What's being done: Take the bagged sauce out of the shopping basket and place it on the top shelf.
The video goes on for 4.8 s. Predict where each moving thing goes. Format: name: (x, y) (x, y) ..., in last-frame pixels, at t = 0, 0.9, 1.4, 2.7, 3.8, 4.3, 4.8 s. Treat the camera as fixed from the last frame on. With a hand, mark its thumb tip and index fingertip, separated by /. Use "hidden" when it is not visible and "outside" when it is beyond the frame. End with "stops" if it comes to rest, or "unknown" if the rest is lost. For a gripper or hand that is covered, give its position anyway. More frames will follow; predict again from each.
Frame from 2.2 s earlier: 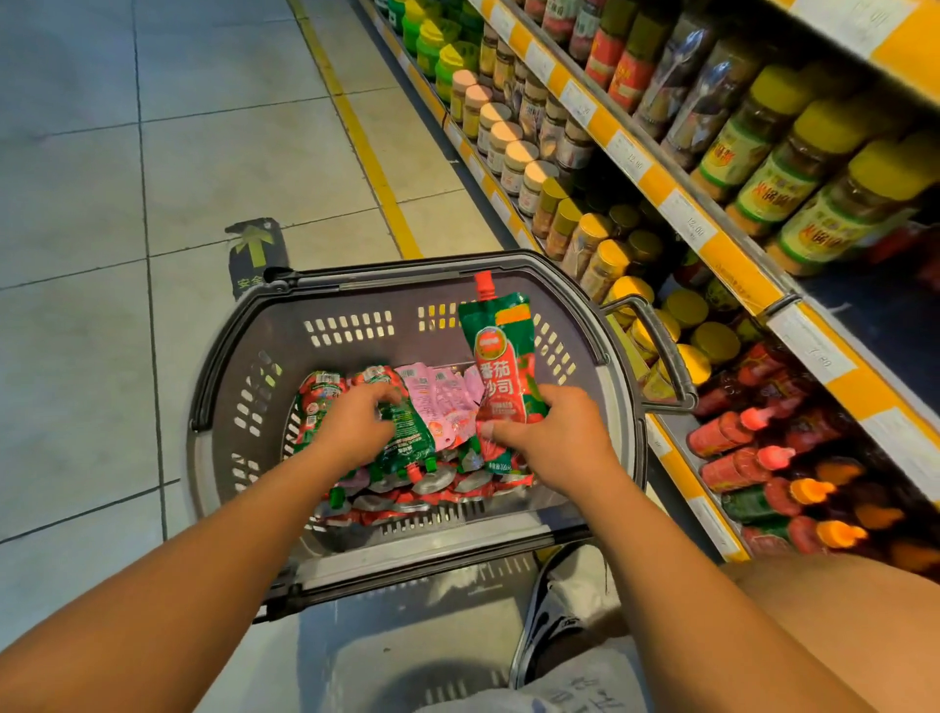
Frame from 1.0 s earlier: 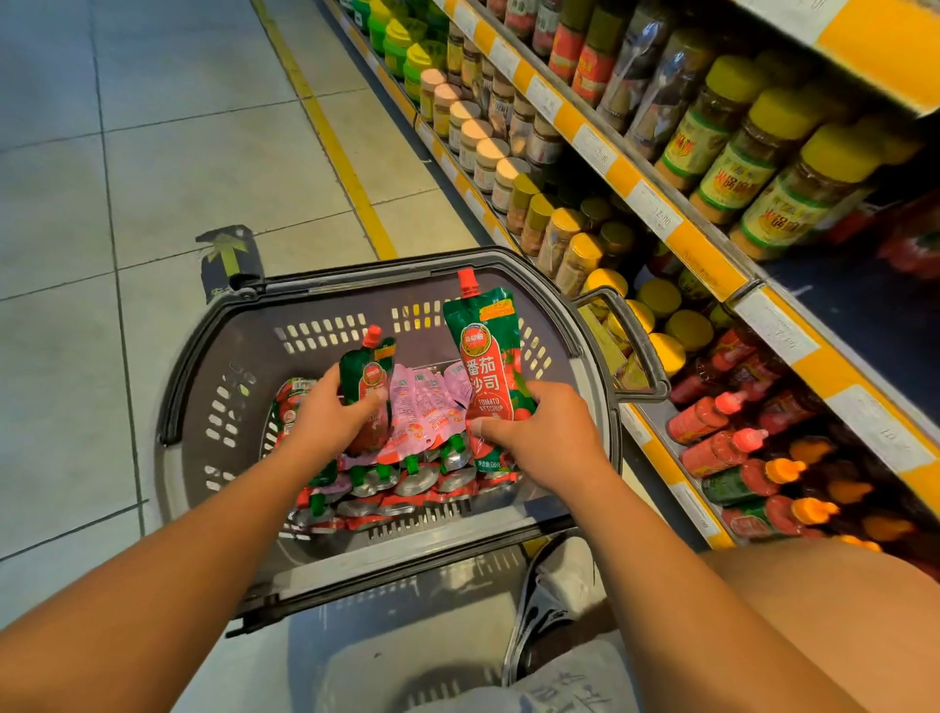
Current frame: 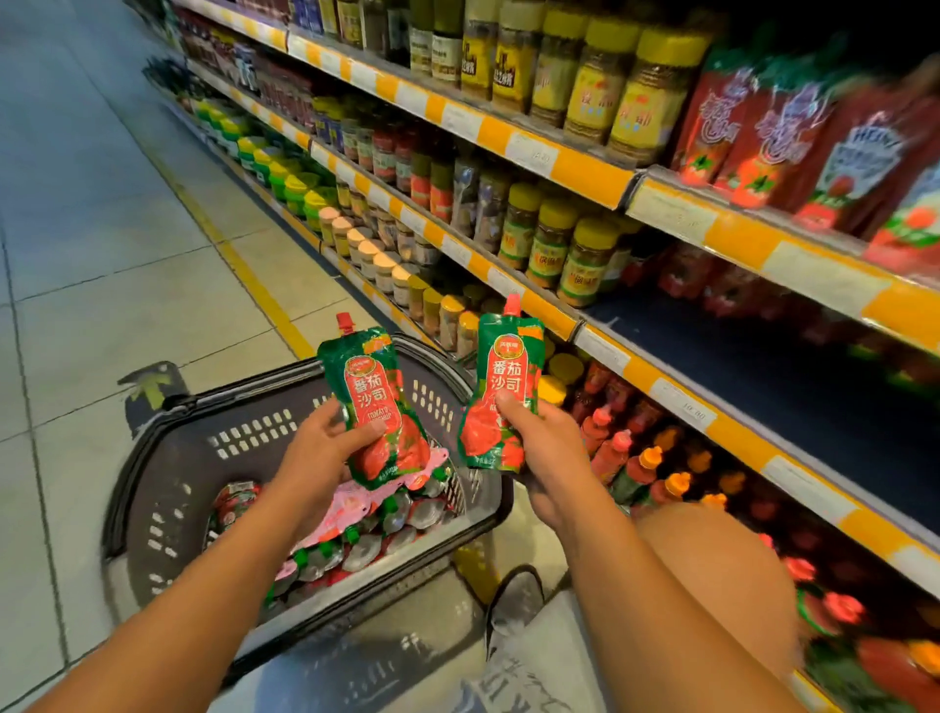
green and red ketchup pouch: (502, 388) outside outside outside outside stops
green and red ketchup pouch: (374, 406) (839, 539) outside outside outside outside outside
left hand: (384, 427)/(376, 402) (854, 550)/(841, 523) outside outside outside outside outside
right hand: (496, 396)/(492, 396) outside outside outside outside outside outside

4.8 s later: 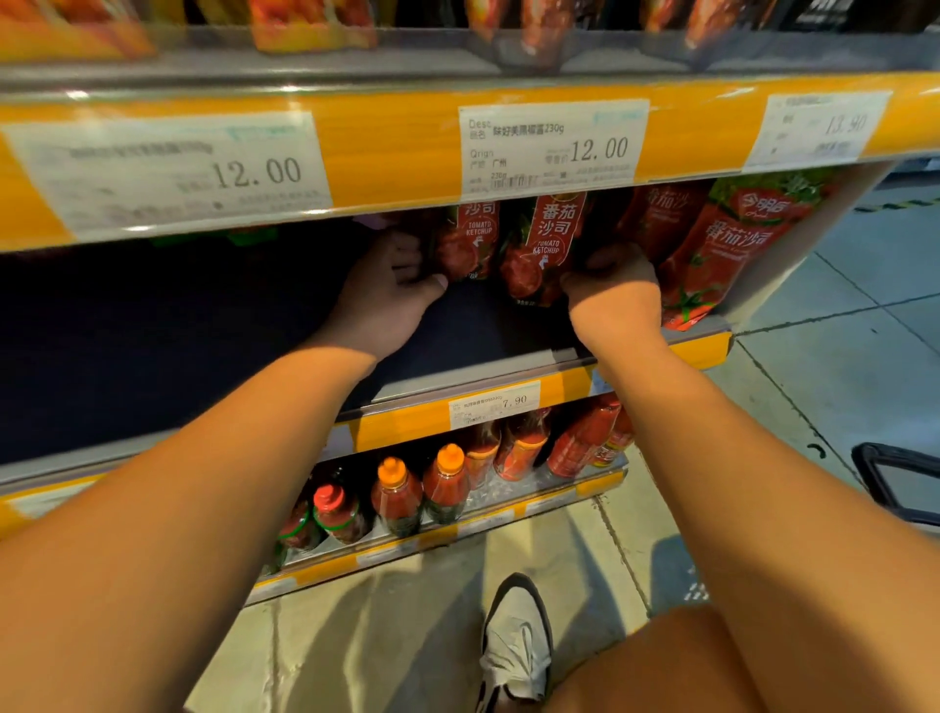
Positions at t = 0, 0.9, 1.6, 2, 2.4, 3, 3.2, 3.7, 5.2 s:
left hand: (445, 280)/(423, 248) outside unknown
right hand: (570, 278)/(582, 268) outside unknown

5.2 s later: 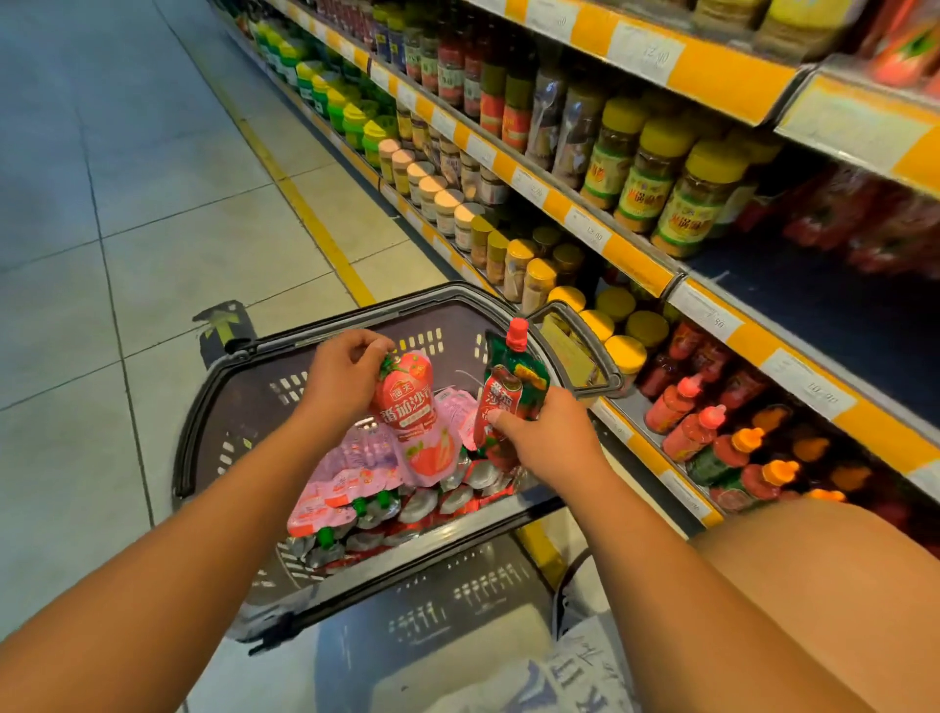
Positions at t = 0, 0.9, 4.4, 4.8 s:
green and red ketchup pouch: (508, 400) outside hidden hidden
pink ketchup pouch with green cap: (416, 416) (927, 399) outside outside
left hand: (383, 339)/(394, 348) (889, 206)/(905, 234) outside unknown
right hand: (490, 408)/(501, 410) outside unknown

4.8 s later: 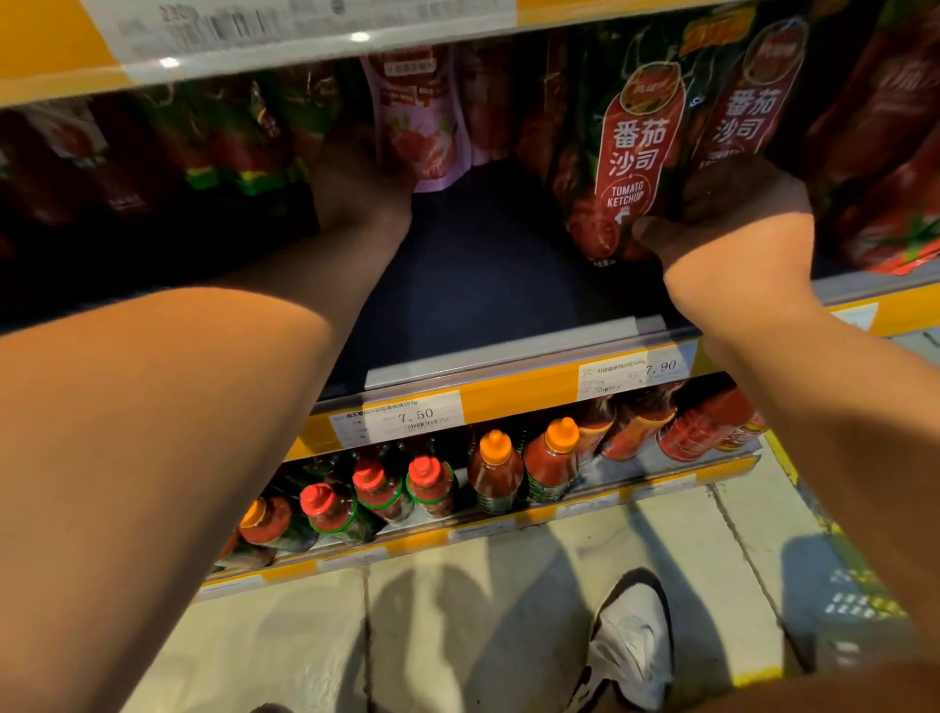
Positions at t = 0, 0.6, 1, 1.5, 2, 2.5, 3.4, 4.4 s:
green and red ketchup pouch: hidden (627, 152) (634, 170) stops
pink ketchup pouch with green cap: (408, 128) (418, 121) (423, 155) stops

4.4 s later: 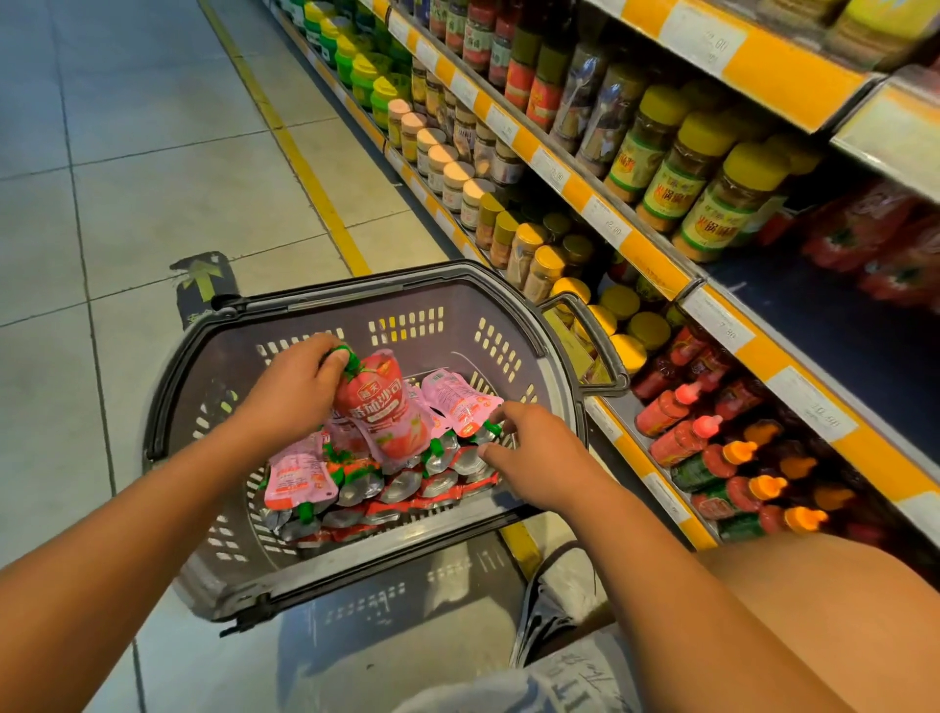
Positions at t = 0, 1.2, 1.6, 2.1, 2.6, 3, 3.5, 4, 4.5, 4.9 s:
pink ketchup pouch with green cap: (383, 407) (604, 386) (652, 402) (784, 450) outside outside outside outside outside outside
pink ketchup pouch with green cap: (344, 440) (559, 391) (598, 386) (735, 427) outside outside outside outside outside outside
left hand: (344, 349)/(348, 365) (634, 250)/(598, 284) (556, 282)/(579, 330) (673, 444)/(674, 397) outside outside outside outside outside outside
right hand: (479, 443)/(489, 416) (552, 398)/(568, 374) (598, 406)/(611, 386) (706, 441)/(717, 423) outside outside outside outside outside outside

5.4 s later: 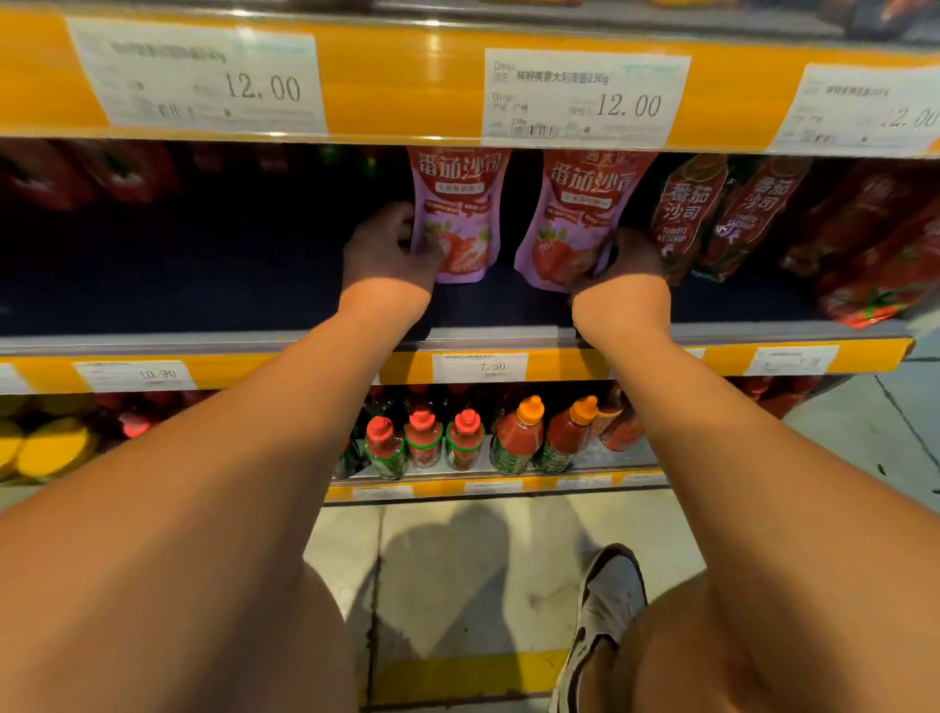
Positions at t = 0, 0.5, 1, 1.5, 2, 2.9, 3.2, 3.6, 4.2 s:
pink ketchup pouch with green cap: (577, 216) (575, 193) (568, 181) (567, 177) (562, 181) (493, 217) (493, 217) hidden hidden
pink ketchup pouch with green cap: (457, 210) (481, 184) (500, 172) (500, 171) (498, 176) (408, 204) hidden hidden hidden
left hand: (443, 240)/(432, 215) (461, 209)/(457, 184) (487, 193)/(481, 165) (484, 183)/(474, 163) (497, 189)/(476, 167) (53, 397)/(67, 342) outside outside outside
right hand: (578, 280)/(598, 246) (592, 245)/(600, 225) (568, 209)/(604, 183) (590, 200)/(616, 178) (575, 207)/(602, 196) (195, 409)/(208, 354) outside outside outside

